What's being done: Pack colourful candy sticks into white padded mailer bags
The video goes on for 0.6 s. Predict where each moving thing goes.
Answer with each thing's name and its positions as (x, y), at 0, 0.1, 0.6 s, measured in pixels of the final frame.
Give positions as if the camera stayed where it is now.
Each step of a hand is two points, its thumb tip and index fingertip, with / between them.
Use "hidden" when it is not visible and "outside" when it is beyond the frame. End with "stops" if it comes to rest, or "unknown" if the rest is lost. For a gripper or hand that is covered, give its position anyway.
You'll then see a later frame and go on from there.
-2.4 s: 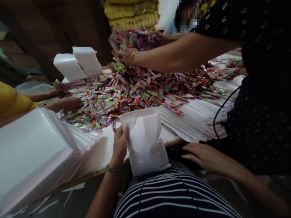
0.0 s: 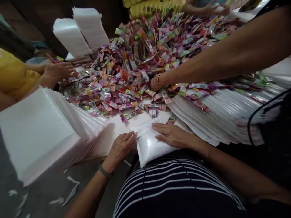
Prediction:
white padded mailer bag: (152, 144) (151, 143) (147, 140)
left hand: (132, 142)/(138, 136) (132, 142)/(136, 136) (140, 128)/(138, 128)
right hand: (155, 138)/(150, 129) (153, 139)/(148, 130) (145, 143)/(138, 127)

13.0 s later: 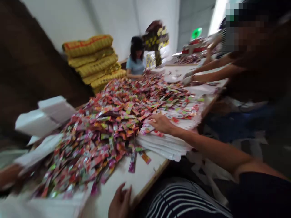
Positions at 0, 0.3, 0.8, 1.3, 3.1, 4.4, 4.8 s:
bunch of colourful candy sticks: hidden hidden (135, 177) (136, 172) hidden (141, 174) (137, 177)
left hand: (133, 185)/(128, 182) (123, 167)/(112, 163) (124, 202)/(122, 190) (136, 174)/(130, 171) unknown
right hand: (148, 125)/(145, 124) (138, 161)/(136, 157) (150, 171)/(146, 169) (148, 174)/(144, 177) (140, 156)/(143, 158) (136, 147)/(136, 147) (129, 175)/(130, 168)

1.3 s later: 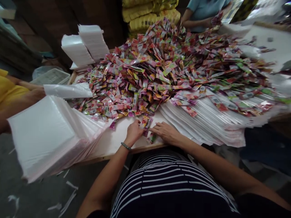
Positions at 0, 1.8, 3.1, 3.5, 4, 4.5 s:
bunch of colourful candy sticks: (146, 127) hidden (151, 131) (146, 131) (145, 130) (141, 140)
right hand: (157, 134)/(151, 134) (156, 118)/(158, 121) (156, 108)/(155, 109) (140, 126)/(142, 122) (146, 136)/(141, 125) (149, 138)/(139, 133)

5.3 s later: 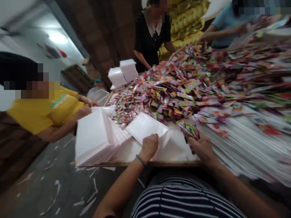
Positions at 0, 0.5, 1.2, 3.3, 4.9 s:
white padded mailer bag: (148, 133) (151, 118) (147, 131) (151, 151) (151, 151)
bunch of colourful candy sticks: (189, 131) (168, 134) (164, 134) hidden hidden
left hand: (156, 140)/(158, 140) (161, 132)/(163, 129) (158, 126)/(156, 126) (151, 123)/(152, 122) (157, 126)/(158, 125)
right hand: (183, 135)/(184, 136) (174, 138)/(170, 132) (167, 140)/(160, 129) (172, 125)/(170, 124) (152, 118)/(145, 124)

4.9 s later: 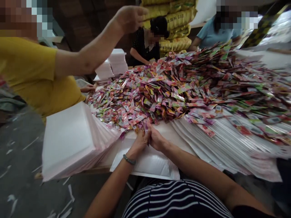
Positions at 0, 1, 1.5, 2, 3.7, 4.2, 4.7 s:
white padded mailer bag: (145, 161) (145, 161) (145, 161) (145, 161) (145, 161) (143, 151) (144, 149)
bunch of colourful candy sticks: (146, 128) hidden hidden hidden (183, 132) (167, 150) hidden
right hand: (147, 119)/(138, 125) (151, 128)/(152, 130) (142, 124)/(143, 124) (140, 121)/(144, 122) (172, 127)/(174, 123) (171, 157)/(163, 147) (157, 148)/(155, 146)

